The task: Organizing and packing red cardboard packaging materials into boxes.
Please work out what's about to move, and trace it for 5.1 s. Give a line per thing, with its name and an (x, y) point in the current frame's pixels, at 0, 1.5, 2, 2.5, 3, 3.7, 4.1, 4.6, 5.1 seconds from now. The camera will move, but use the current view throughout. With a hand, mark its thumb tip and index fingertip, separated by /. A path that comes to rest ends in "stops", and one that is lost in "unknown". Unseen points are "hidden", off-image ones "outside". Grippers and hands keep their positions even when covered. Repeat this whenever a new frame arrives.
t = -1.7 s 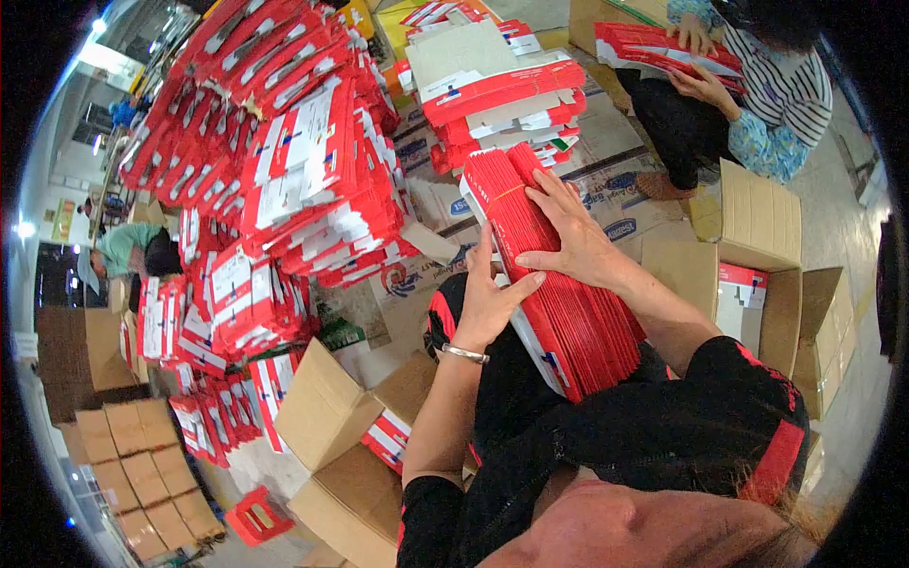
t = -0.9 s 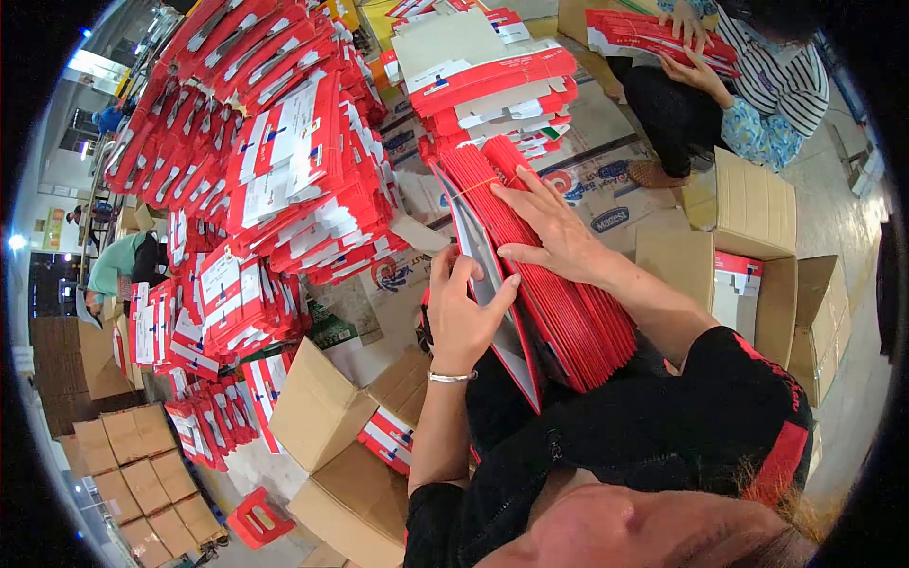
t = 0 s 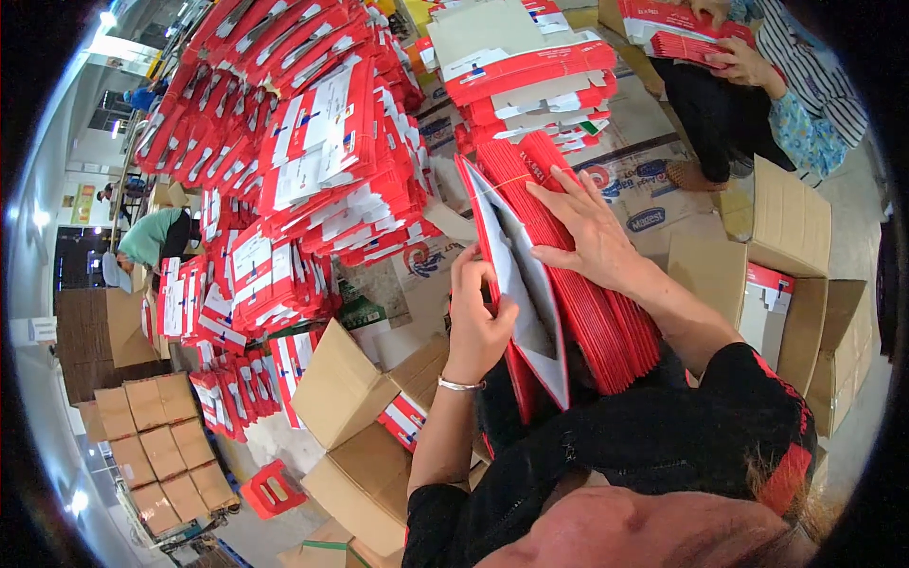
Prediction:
banded bundle of flat red cartons: (537, 281) (528, 290) (529, 291) (527, 290) (527, 287) (521, 291) (516, 288) (511, 286) (506, 295)
left hand: (511, 289)/(495, 288) (535, 301)/(509, 293) (519, 305)/(512, 287) (513, 304)/(502, 285) (532, 304)/(507, 287) (513, 306)/(498, 290) (543, 305)/(509, 294) (539, 306)/(513, 298) (507, 320)/(482, 273)
right hand: (539, 252)/(532, 184) (525, 253)/(505, 206) (526, 249)/(509, 198) (530, 247)/(511, 197) (534, 247)/(515, 197) (524, 258)/(512, 200) (516, 263)/(513, 207) (515, 277)/(516, 221) (528, 257)/(531, 197)

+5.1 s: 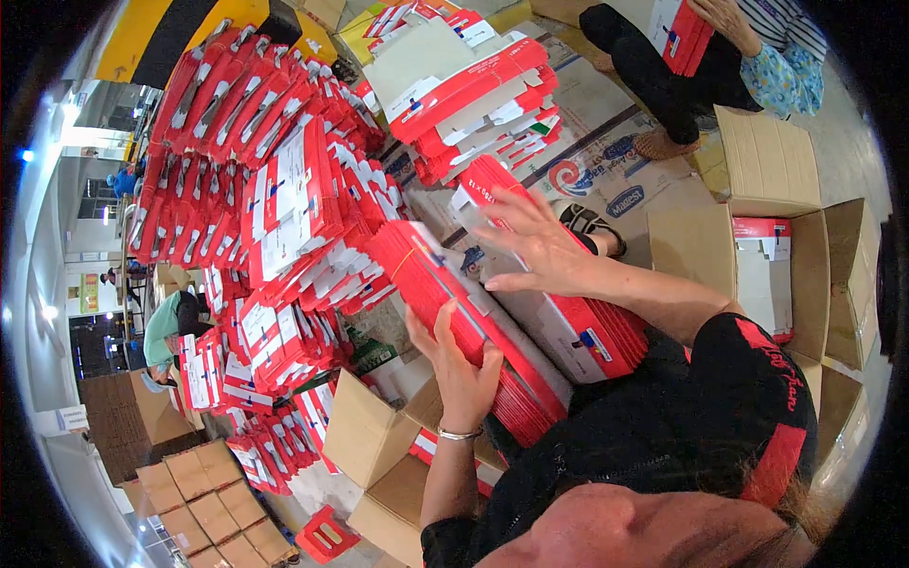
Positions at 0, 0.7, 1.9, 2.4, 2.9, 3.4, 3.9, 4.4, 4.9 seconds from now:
banded bundle of flat red cartons: (469, 329) (432, 359) stops
banded bundle of flat red cartons: (551, 273) (523, 292) (504, 311) (501, 312) (502, 315) (496, 318) (495, 319) (494, 320) (488, 325)
left hand: (487, 346)/(451, 309) (512, 301)/(488, 272) (491, 324)/(463, 322) (497, 326)/(465, 320) (491, 324)/(470, 321) (487, 326)/(464, 319) (493, 325)/(471, 319) (511, 321)/(475, 320) (489, 334)/(469, 327)
right hand: (494, 283)/(484, 223) (488, 286)/(483, 209) (476, 294)/(470, 218) (474, 293)/(469, 221) (474, 292)/(468, 221) (473, 294)/(461, 225) stops

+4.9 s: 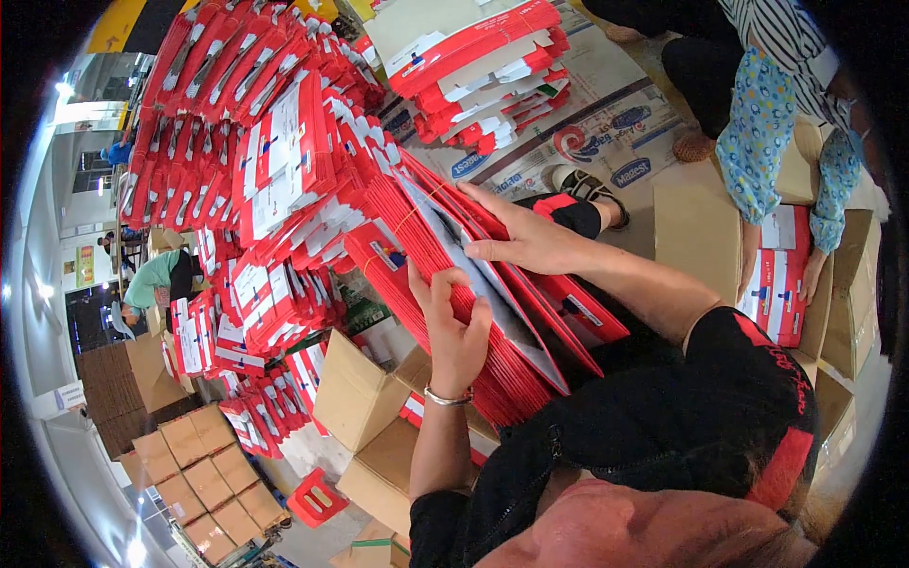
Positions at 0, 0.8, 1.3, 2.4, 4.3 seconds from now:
banded bundle of flat red cartons: (486, 287) (475, 292) (465, 297) (524, 245) (396, 352)
left hand: (486, 297)/(465, 288) (518, 292)/(476, 279) (509, 307)/(471, 294) (465, 301)/(411, 299) (366, 429)/(375, 408)
right hand: (470, 254)/(458, 183) (462, 255)/(445, 204) (466, 247)/(452, 203) (490, 240)/(470, 250) (331, 309)/(313, 318)

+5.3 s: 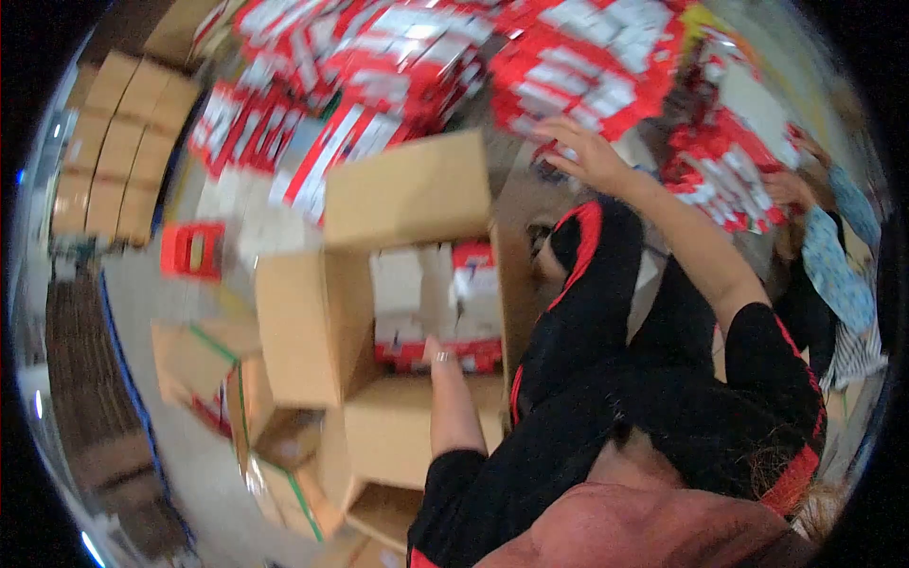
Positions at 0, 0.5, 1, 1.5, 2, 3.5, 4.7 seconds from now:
banded bundle of red and white cartons: (611, 28) (609, 4) (619, 6) (702, 72) (804, 169) (699, 382) (638, 249)
banded bundle of red and white cartons: hidden (576, 31) (579, 41) (543, 33) (604, 17) (649, 287) (578, 206)
left hand: (407, 343)/(409, 355) (433, 140)/(408, 112) (549, 16)/outside (550, 26)/(520, 12) outside (632, 219)/(631, 204) (593, 282)/(591, 240)
right hand: (534, 164)/(519, 133) (640, 41)/(637, 42) (640, 30)/(640, 39) (768, 141)/(755, 141) (836, 246)/(837, 228) (734, 302)/(732, 297) (750, 264)/(745, 243)

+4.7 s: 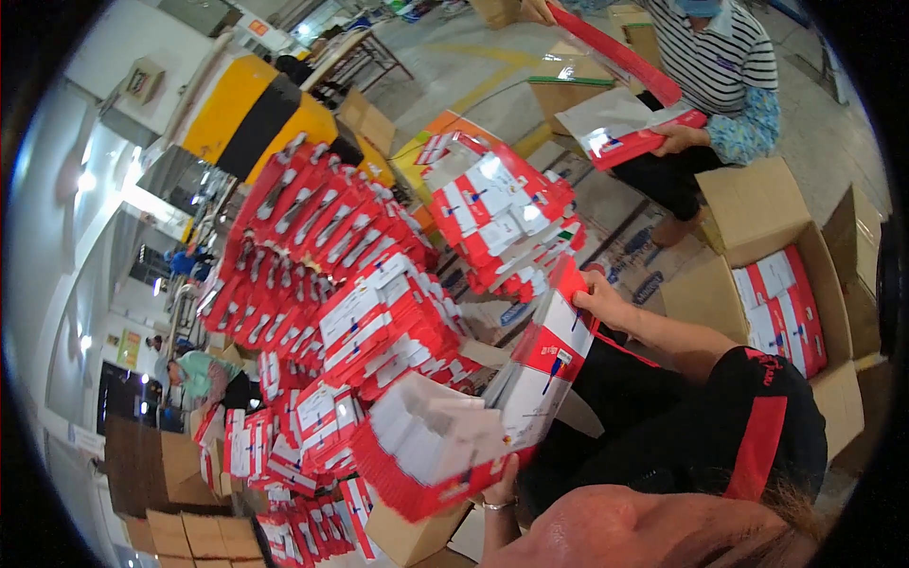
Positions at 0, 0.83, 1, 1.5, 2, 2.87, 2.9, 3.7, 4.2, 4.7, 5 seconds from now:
banded bundle of red and white cartons: (504, 412) (525, 393) (545, 401) (536, 406) (539, 401) (562, 374) (563, 374) (560, 372) (503, 377) (511, 379) (543, 388)
banded bundle of red and white cartons: (454, 433) (474, 412) (490, 416) (482, 419) (481, 419) (508, 389) (508, 389) (506, 387) (440, 395) (463, 370) (480, 396)
left hand: (516, 448)/(493, 429) (550, 458)/(492, 454) (563, 456)/(507, 454) (555, 454)/(476, 460) (485, 489)/(501, 447) (479, 490)/(494, 446) (479, 490)/(493, 447) (471, 491)/(483, 451) (536, 374)/(570, 354) (598, 353)/(606, 328) (506, 399)/(488, 376)
right hand: (573, 301)/(563, 289) (535, 296)/(524, 318) (535, 297)/(520, 320) (532, 298)/(516, 321) (524, 303)/(507, 327) (538, 300)/(519, 325) (538, 300)/(519, 325) (531, 311)/(518, 310) (502, 318)/(497, 323) (506, 309)/(507, 329) (503, 336)/(506, 322)

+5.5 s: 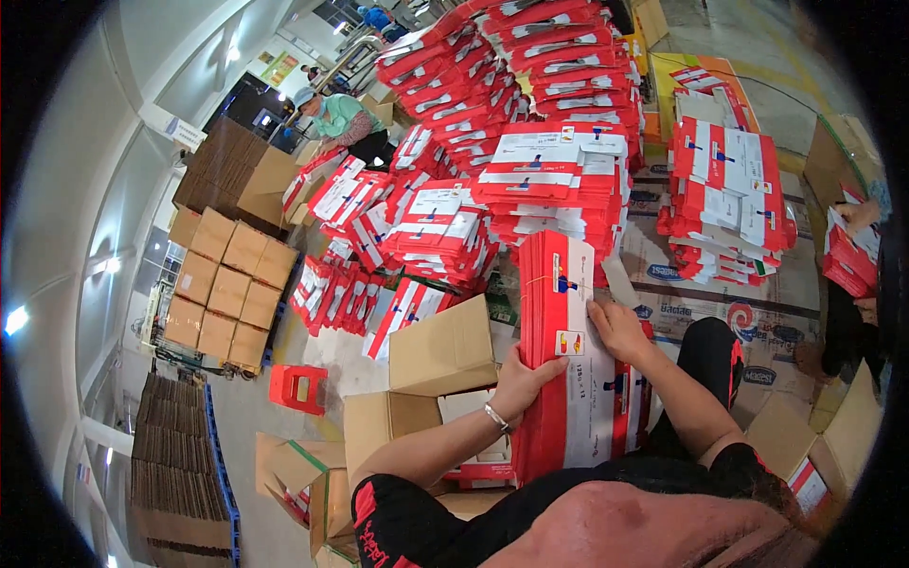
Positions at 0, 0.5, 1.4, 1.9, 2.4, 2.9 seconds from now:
banded bundle of red and white cartons: (625, 398) (621, 395) (651, 363) (687, 363) (702, 355) (712, 368)
banded bundle of red and white cartons: (557, 355) (563, 353) (613, 365) (655, 357) (665, 348) (675, 353)
left hand: (564, 361)/(538, 344) (573, 369)/(554, 344) (611, 330)/(629, 328) (649, 319)/(661, 315) (663, 332)/(660, 312) (657, 351)/(654, 305)
right hand: (590, 303)/(593, 313) (603, 301)/(592, 310) (631, 308)/(611, 307) (684, 301)/(669, 295) (724, 282)/(722, 269) (684, 328)/(717, 276)

